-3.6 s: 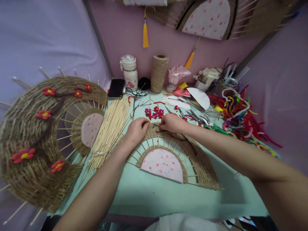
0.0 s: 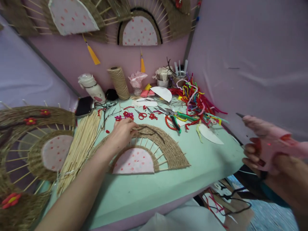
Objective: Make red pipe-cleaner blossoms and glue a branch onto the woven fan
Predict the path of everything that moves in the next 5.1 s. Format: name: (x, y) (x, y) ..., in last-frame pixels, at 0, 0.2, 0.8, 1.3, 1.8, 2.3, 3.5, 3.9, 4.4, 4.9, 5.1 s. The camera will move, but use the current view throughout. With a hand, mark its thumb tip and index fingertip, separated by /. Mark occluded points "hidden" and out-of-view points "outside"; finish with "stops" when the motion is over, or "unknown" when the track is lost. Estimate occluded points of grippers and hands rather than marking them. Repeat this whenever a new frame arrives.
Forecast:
pink hot glue gun: (272, 141) (268, 143) (202, 141) (198, 141) (211, 133) (205, 133) (198, 137) (190, 143) (190, 143) (189, 142) (194, 142)
long dark twig: (153, 132) (153, 132) (153, 131) (154, 127) (165, 113) (171, 126) (170, 124) (169, 121) (171, 121) (170, 121) (165, 118)
left hand: (137, 130)/(138, 129) (137, 130)/(139, 130) (139, 125)/(140, 126) (141, 120)/(142, 122) (149, 130)/(146, 131) (158, 139)/(156, 139) (160, 137)/(156, 138) (161, 135)/(158, 136) (162, 135)/(159, 136) (161, 136)/(157, 136) (154, 132)/(150, 134)
right hand: (271, 144)/(242, 130) (256, 149)/(237, 143) (198, 150)/(190, 154) (195, 150)/(191, 158) (205, 139)/(195, 144) (202, 139)/(198, 148) (196, 143)/(195, 149) (189, 148)/(190, 158) (189, 148)/(191, 156) (188, 149)/(192, 155) (193, 148)/(196, 156)

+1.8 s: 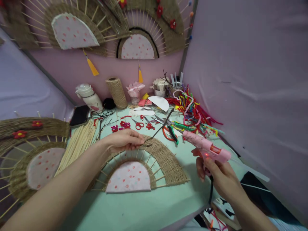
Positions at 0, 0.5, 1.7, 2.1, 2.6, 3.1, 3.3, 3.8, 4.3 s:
pink hot glue gun: (209, 149) (203, 148) (197, 152) (189, 158) (189, 158) (188, 156) (192, 156) (209, 154) (205, 154)
long dark twig: (162, 126) (170, 139) (168, 137) (167, 134) (168, 134) (168, 134) (163, 130) (152, 136) (152, 141)
left hand: (146, 143)/(144, 144) (156, 153)/(153, 153) (157, 151)/(154, 151) (158, 148)/(155, 149) (159, 149)/(157, 149) (158, 150)/(155, 150) (151, 145)/(148, 146) (137, 132)/(138, 134) (139, 135)/(139, 137)
right hand: (204, 155)/(193, 158) (200, 154)/(197, 162) (195, 158)/(194, 164) (187, 164)/(189, 175) (187, 163)/(190, 172) (187, 163)/(191, 171) (191, 163)/(196, 172) (205, 161)/(210, 174) (203, 162)/(207, 172)

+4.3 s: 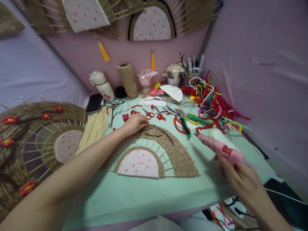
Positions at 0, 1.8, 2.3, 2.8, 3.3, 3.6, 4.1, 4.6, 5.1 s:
long dark twig: (162, 131) (162, 133) (163, 133) (163, 133) (167, 136) (161, 131) stops
left hand: (148, 124)/(149, 126) (149, 125)/(149, 127) (149, 124)/(152, 126) (152, 126)/(156, 129) (159, 134)/(167, 132) (159, 136)/(165, 134) (158, 137)/(165, 134) (157, 137)/(164, 133) (149, 134)/(156, 131)
right hand: (220, 157)/(222, 169) (216, 156)/(214, 161) (216, 157)/(208, 157) (216, 156)/(211, 160) (216, 156)/(212, 162) (217, 156)/(213, 161) (217, 156)/(214, 163) (220, 153)/(218, 153) (224, 154)/(232, 148)

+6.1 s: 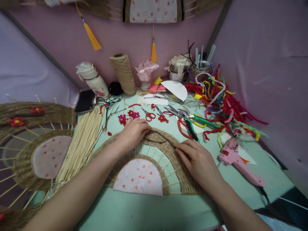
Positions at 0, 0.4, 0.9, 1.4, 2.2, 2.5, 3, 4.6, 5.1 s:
pink hot glue gun: (237, 160) (237, 160) (237, 160) (237, 160) (237, 160) (237, 160) (237, 160) hidden (205, 171)
short dark twig: (156, 142) (156, 142) (156, 142) (156, 142) (156, 142) (156, 142) (156, 142) (153, 141) (160, 136)
left hand: (149, 129)/(152, 131) (150, 129)/(152, 132) (149, 129)/(152, 133) (149, 129)/(152, 133) (150, 128)/(152, 132) (139, 125)/(142, 123) (139, 140)/(137, 144) (143, 140)/(146, 142) (151, 143)/(151, 140)
right hand: (178, 149)/(174, 147) (177, 149)/(173, 148) (176, 149)/(173, 150) (176, 150)/(173, 149) (177, 149)/(174, 147) (184, 148)/(180, 146) (215, 161)/(213, 155) unknown

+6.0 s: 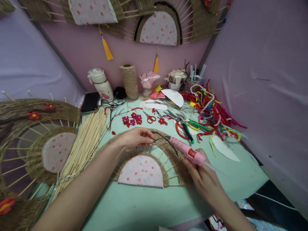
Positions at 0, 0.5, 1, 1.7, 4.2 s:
pink hot glue gun: (189, 153) (188, 153) (189, 153) (182, 160) (227, 149)
left hand: (156, 142)/(154, 139) (156, 142)/(154, 139) (155, 142)/(154, 139) (157, 143)/(154, 140) (150, 138)/(155, 138)
right hand: (186, 158)/(188, 164) (186, 159)/(187, 165) (187, 158)/(188, 165) (181, 163)/(182, 165) (218, 156)/(221, 164)

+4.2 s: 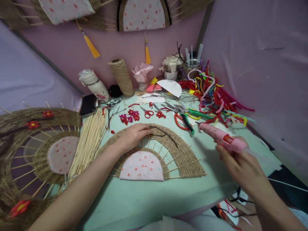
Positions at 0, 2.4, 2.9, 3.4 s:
pink hot glue gun: (224, 139) hidden (215, 137) (212, 138)
left hand: (148, 134)/(153, 133) (129, 129)/(132, 129) (136, 134)/(138, 133) (134, 134)/(137, 135)

